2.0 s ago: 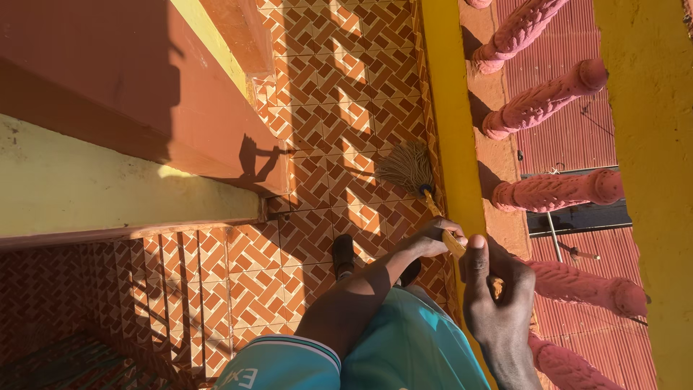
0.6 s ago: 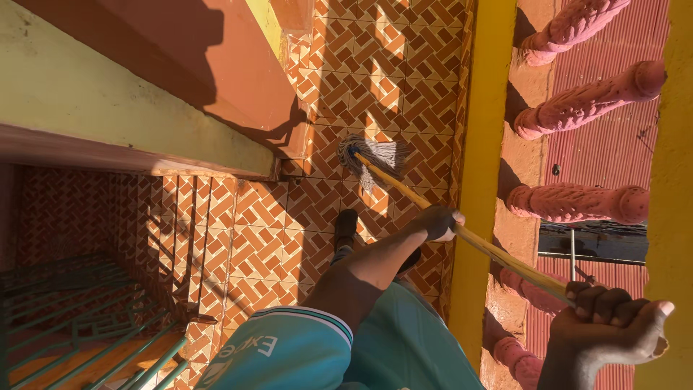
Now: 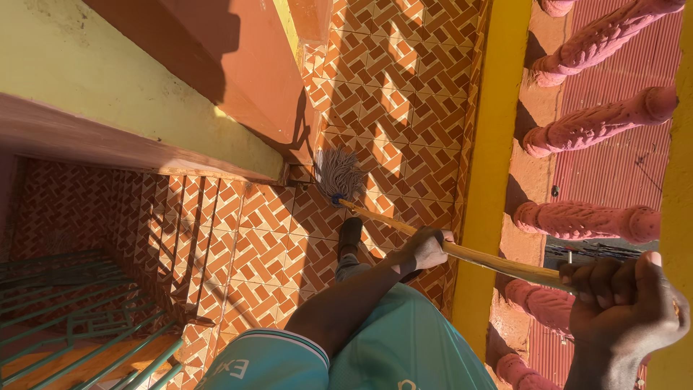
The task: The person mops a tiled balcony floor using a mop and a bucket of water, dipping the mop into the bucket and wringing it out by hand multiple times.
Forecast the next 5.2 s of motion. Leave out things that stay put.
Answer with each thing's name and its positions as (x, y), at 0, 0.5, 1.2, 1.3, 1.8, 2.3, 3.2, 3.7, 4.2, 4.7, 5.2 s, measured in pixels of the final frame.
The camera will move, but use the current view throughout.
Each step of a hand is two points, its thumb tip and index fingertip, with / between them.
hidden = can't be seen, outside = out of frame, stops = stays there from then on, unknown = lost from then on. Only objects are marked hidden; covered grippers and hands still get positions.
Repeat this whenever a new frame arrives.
string mop with wooden handle: (412, 231) (462, 216) (405, 209) (392, 198) (342, 210) (330, 253) (288, 268) (367, 265) (431, 280) (441, 315) (452, 271)
left hand: (446, 250)/(448, 248) (487, 240)/(488, 237) (444, 228)/(446, 221) (429, 211)/(425, 209) (386, 212)/(382, 215) (368, 240)/(368, 240) (332, 241)/(333, 240) (411, 253)/(409, 256) (458, 294)/(460, 278) (467, 316)/(477, 317) (468, 301)/(468, 285)
right hand: (653, 261)/(628, 303) (543, 256)/(525, 302) (639, 242)/(581, 289) (596, 247)/(544, 284) (527, 216)/(506, 261) (474, 307)/(469, 337) (356, 358)/(372, 370) (466, 370)/outside (429, 379)/outside outside (477, 377)/(458, 382)

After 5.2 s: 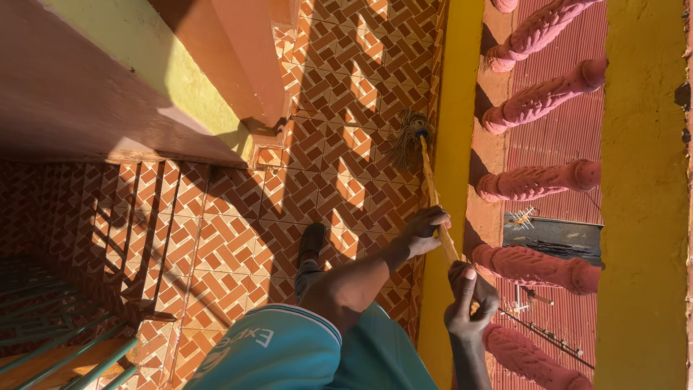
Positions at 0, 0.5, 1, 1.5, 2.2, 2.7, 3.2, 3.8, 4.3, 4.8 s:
string mop with wooden handle: (435, 202) (428, 224) (419, 251) (461, 281) (360, 266) (273, 279) (207, 290) (197, 285) (189, 277) (176, 285)
left hand: (446, 243)/(446, 226) (464, 251)/(452, 249) (459, 271)/(439, 272) (491, 302)/(479, 298) (388, 279)/(392, 276) (320, 255)/(316, 262) (276, 255)/(272, 267) (269, 246)/(265, 260) (262, 243)/(262, 253) (244, 247)/(242, 260)
right hand: (471, 268)/(452, 283) (636, 329)/(607, 344) (626, 359)/(601, 381) (621, 367)/outside (552, 356)/(519, 370) (368, 347)/(390, 364) outside (210, 347)/(243, 373) (194, 346)/(226, 372) (161, 383)/outside

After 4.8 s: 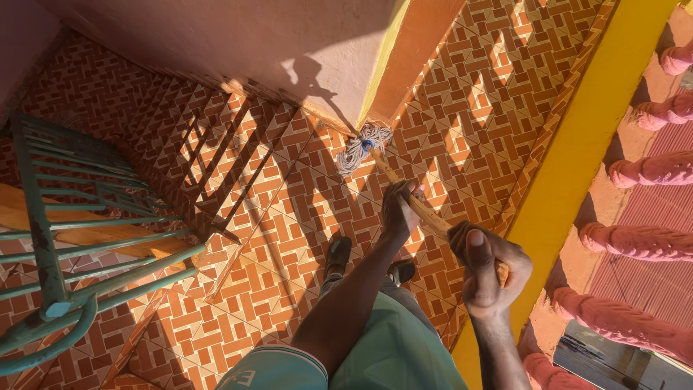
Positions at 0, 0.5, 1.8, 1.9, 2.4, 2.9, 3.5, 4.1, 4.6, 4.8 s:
string mop with wooden handle: (397, 185) (411, 209) (403, 207) (406, 208) (378, 195) (362, 210) (422, 257) (506, 368) outside outside
left hand: (422, 185)/(413, 196) (453, 208)/(442, 219) (438, 226)/(436, 223) (438, 232)/(441, 225) (409, 199)/(400, 206) (398, 200)/(390, 209) (458, 266)/(450, 274) (505, 379)/(487, 371) outside outside
right hand: (480, 236)/(471, 265) (597, 201)/(591, 257) (615, 270)/(587, 302) (616, 282)/(590, 311) (546, 238)/(531, 269) (521, 174)/(530, 217) (607, 306)/(607, 354) outside outside outside

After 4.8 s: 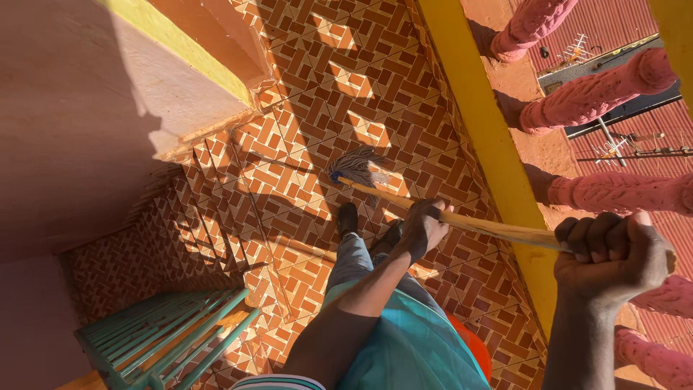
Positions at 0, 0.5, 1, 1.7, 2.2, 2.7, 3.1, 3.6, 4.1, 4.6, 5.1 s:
string mop with wooden handle: (416, 207) (399, 237) (418, 256) outside outside outside outside outside outside outside outside
left hand: (452, 206)/(440, 215) (423, 229)/(411, 243) (444, 257)/(423, 262) (461, 386)/(441, 373) outside unknown
right hand: (634, 223)/(619, 260) (517, 262)/(526, 301) (413, 354)/(418, 381) outside outside outside outside outside outside outside outside

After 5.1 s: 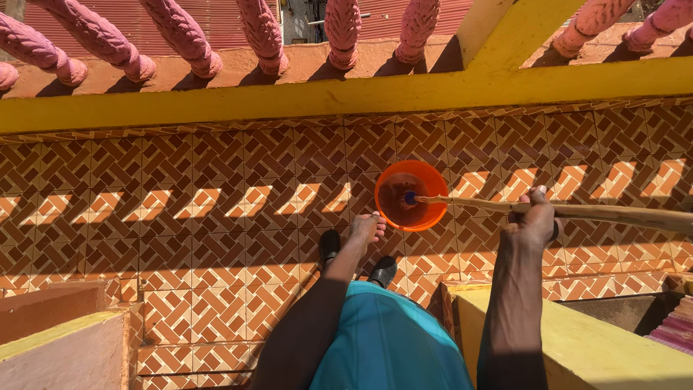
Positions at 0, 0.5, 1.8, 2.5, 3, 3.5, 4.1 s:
string mop with wooden handle: (509, 207) (507, 212) (435, 239) (456, 265) (473, 258) (473, 255) (470, 263)
left hand: (377, 213)/(384, 224) (393, 222)/(401, 232) (437, 286)/(447, 281) (461, 219)/(461, 231) (483, 247)/(483, 255) (482, 270)/(477, 270) (472, 283)/(465, 283)
right hand: (539, 191)/(535, 190) (511, 199)/(514, 199) (427, 236)/(435, 252) (480, 278)/(472, 287) (510, 172)/(459, 179) (509, 171)/(465, 168) (523, 191)/(471, 178)

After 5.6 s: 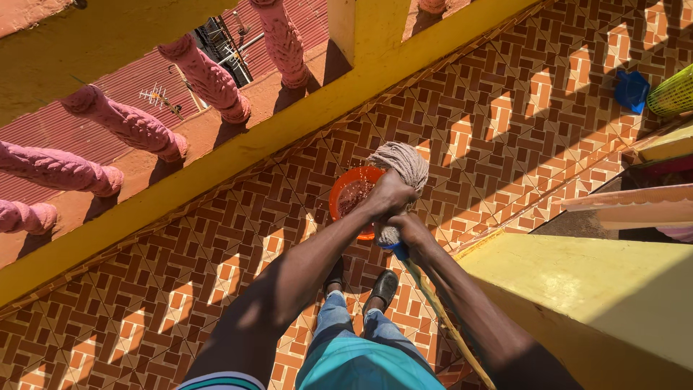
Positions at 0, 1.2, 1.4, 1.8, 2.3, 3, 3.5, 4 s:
string mop with wooden handle: (420, 280) (426, 289) (427, 296) (413, 289) (388, 259) (419, 289) (420, 302) (404, 296)
left hand: (412, 195)/(404, 198) (354, 194)/(394, 170) (387, 194)/(401, 174) (404, 206)/(403, 210) (398, 208)/(390, 210) (408, 218)/(402, 219) (416, 245)/(370, 222) (369, 182)/(392, 186)
right hand: (387, 222)/(381, 224) (385, 233)/(381, 236) (383, 242)/(380, 247) (375, 247)/(376, 250) (383, 241)/(383, 248) (399, 242)/(396, 251) (411, 201)/(379, 204) (417, 211)/(378, 210)

